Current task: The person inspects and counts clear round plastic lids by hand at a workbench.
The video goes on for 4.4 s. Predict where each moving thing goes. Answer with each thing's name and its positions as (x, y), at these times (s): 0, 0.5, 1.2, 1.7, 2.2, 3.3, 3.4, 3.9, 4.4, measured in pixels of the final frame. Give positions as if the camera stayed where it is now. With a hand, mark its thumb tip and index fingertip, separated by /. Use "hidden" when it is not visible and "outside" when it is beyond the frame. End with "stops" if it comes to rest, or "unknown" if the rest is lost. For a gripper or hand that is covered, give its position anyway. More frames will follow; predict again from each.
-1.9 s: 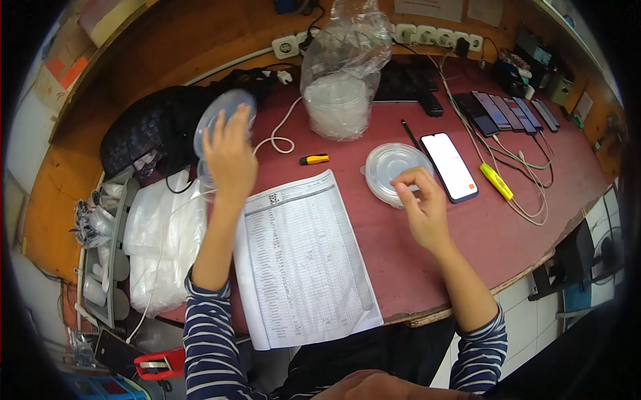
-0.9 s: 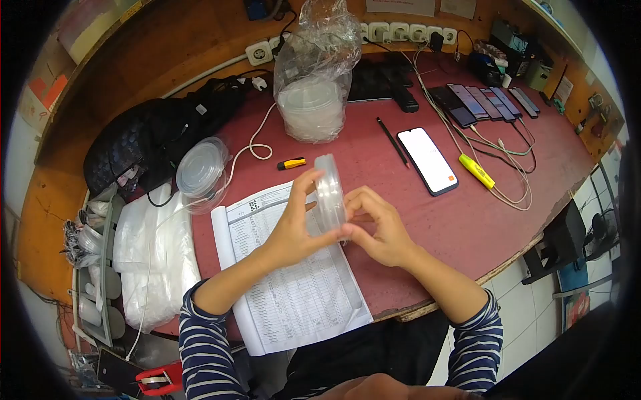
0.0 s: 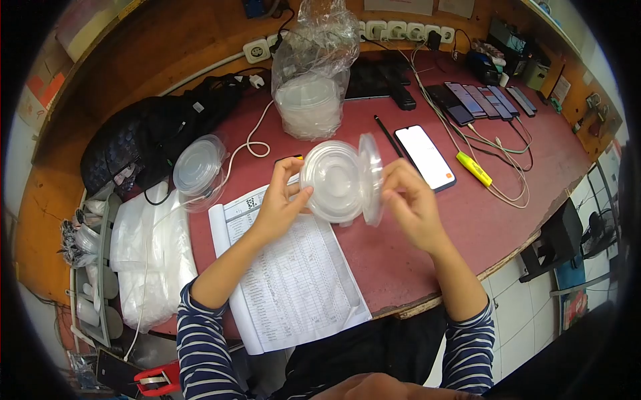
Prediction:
clear round plastic lid: (371, 180) (350, 238) (358, 236) (358, 235) (359, 233) (356, 231) (356, 232) (352, 221) (201, 162)
stack of clear plastic lids: (334, 181) (363, 176) stops
left hand: (317, 196)/(306, 165) (334, 276)/(341, 232) (335, 295)/(348, 248) (339, 302)/(349, 252) (334, 294)/(349, 252) (342, 294)/(351, 250) unknown
right hand: (382, 194)/(384, 195) (347, 276)/(347, 266) (340, 294)/(344, 273) (341, 288)/(344, 275) (343, 286)/(348, 276) unknown

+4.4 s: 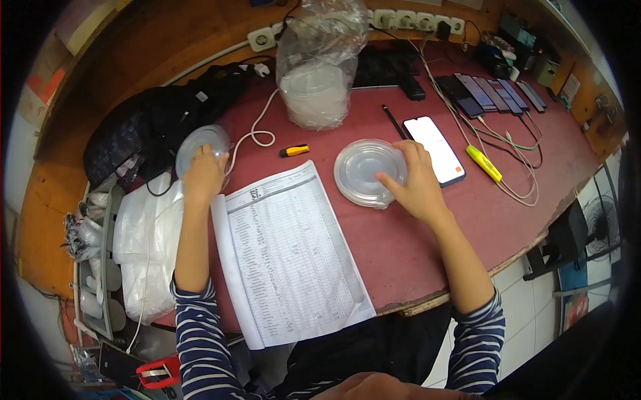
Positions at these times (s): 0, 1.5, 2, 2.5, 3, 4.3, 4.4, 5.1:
stack of clear plastic lids: (370, 173) (362, 167) (342, 174) (367, 186) (365, 180) (348, 165) (344, 170) (359, 194)
clear round plastic lid: hidden hidden (391, 181) (412, 177) stops
clear round plastic lid: hidden hidden hidden hidden hidden hidden (369, 145) (382, 160)
left hand: (222, 155)/(209, 143) (354, 179)/(350, 185) (324, 164)/(327, 172) (364, 200)/(361, 203) (357, 193)/(353, 196) (344, 199)/(336, 201) (340, 197)/(330, 200) (356, 224)/(353, 229)
right hand: (382, 178)/(396, 148) (375, 170)/(376, 170) (397, 162)/(407, 152) (363, 189)/(370, 195) (376, 190)/(378, 191) (375, 188)/(380, 184) (401, 165)/(404, 163) (359, 245)/(376, 225)

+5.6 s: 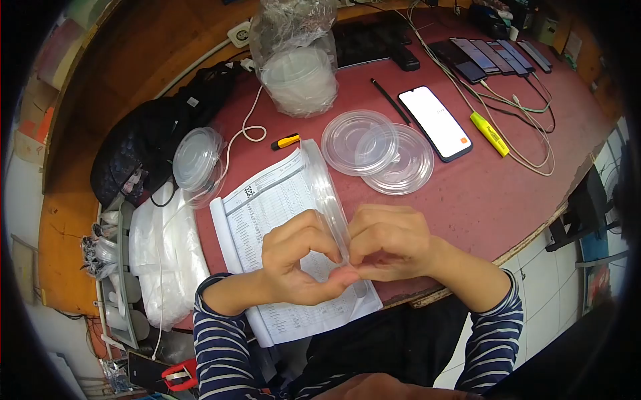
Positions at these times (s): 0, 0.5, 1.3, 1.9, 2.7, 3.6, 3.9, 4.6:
stack of clear plastic lids: (327, 203) (326, 200) (197, 158) (186, 160) stops
clear round plastic lid: (360, 142) (360, 142) (359, 143) (338, 150) (351, 188) (338, 186) stops
left hand: (353, 267)/(337, 256) (353, 262)/(335, 252) (166, 162)/(170, 172) (322, 180)/(320, 162) (342, 259)/(339, 229) (345, 265)/(337, 241) (341, 258)/(335, 241) (348, 259)/(342, 244)
right hand: (343, 273)/(358, 255) (344, 271)/(354, 253) (383, 166)/(397, 124) (358, 181)/(355, 169) (337, 259)/(339, 233) (352, 277)/(353, 243) (348, 279)/(351, 245) (350, 268)/(358, 247)

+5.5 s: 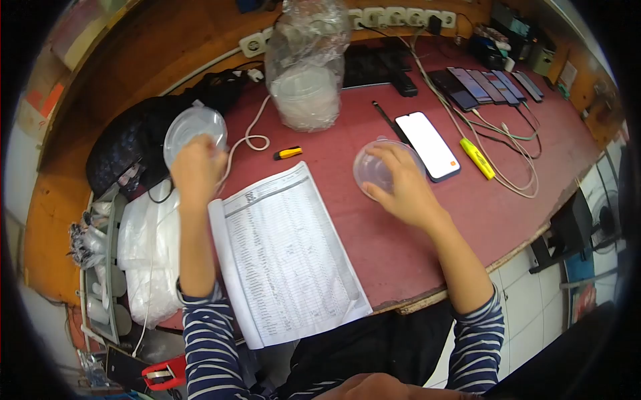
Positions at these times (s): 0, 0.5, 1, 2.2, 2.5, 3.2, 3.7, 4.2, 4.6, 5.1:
clear round plastic lid: (387, 171) (356, 164) (347, 193) (346, 234) (346, 234) (343, 235) (309, 163) (190, 157) (188, 197) (188, 197)
clear round plastic lid: (195, 137) (200, 154) stops
left hand: (220, 154)/(212, 151) (260, 151)/(251, 142) (329, 195)/(324, 186) (351, 291)/(329, 279) (351, 292)/(331, 280) (345, 289)/(331, 277) (290, 199)/(276, 193) (211, 158)/(194, 151) (305, 103)/(249, 78) (314, 112)/(262, 91)
right hand: (367, 192)/(370, 151) (375, 195)/(374, 186) (344, 237)/(337, 231) (340, 283)/(347, 277) (339, 284)/(349, 279) unknown

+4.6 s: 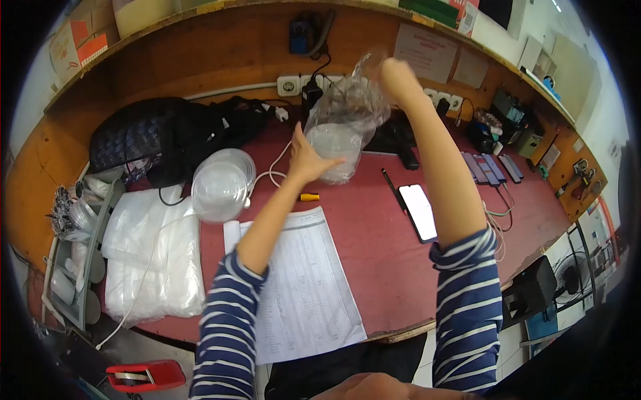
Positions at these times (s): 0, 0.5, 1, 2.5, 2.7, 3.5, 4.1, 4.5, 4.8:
stack of clear plastic lids: hidden hidden hidden (386, 273) (383, 291) (370, 281) (365, 284) (390, 275) (387, 273)
clear round plastic lid: hidden hidden hidden hidden hidden (402, 268) (419, 275) stops
left hand: (338, 160)/(296, 122) (340, 168)/(302, 137) (342, 167)/(301, 135) (393, 261)/(386, 234) (389, 308)/(387, 242) (366, 290)/(362, 237) (365, 300)/(373, 267) (389, 304)/(396, 262) (388, 305)/(385, 283)
right hand: (382, 82)/(378, 77) (338, 132)/(338, 126) (347, 134)/(351, 122) (386, 281)/(395, 276) (389, 289)/(404, 281) (421, 277)/(426, 268) (357, 313)/(374, 306) (397, 292)/(395, 295) (395, 292)/(391, 294)

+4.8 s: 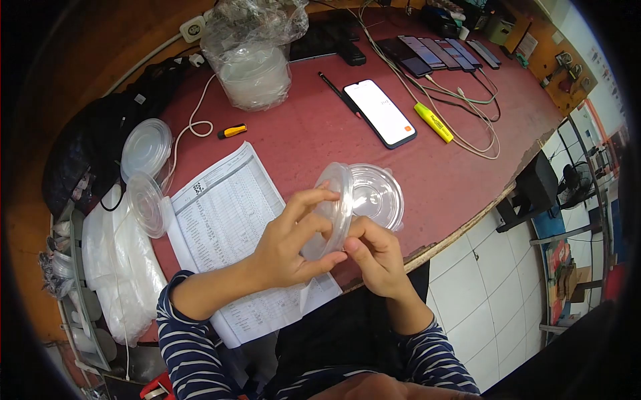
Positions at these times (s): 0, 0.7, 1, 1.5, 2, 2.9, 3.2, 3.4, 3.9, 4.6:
stack of clear plastic lids: (330, 212) (302, 197) (318, 191) (322, 186) (328, 201) (333, 193) (332, 190) (335, 193) (301, 176) (321, 179)
clear round plastic lid: hidden hidden hidden hidden hidden hidden hidden hidden (369, 182) (340, 225)
left hand: (345, 258)/(330, 229) (273, 171)/(283, 181) (302, 198)/(304, 199) (328, 229)/(320, 224) (331, 235)/(318, 228) (328, 243)/(318, 220) (309, 236)/(308, 219) (311, 232)/(306, 218) (278, 175)/(274, 169) (329, 264)/(317, 235)
right hand: (349, 238)/(346, 241) (311, 253)/(317, 238) (328, 239)/(333, 228) (324, 240)/(335, 232) (333, 240)/(334, 240) (334, 238)/(335, 230) (325, 241)/(320, 232) (326, 238)/(324, 229) (383, 220)/(385, 222) (340, 260)/(344, 251)

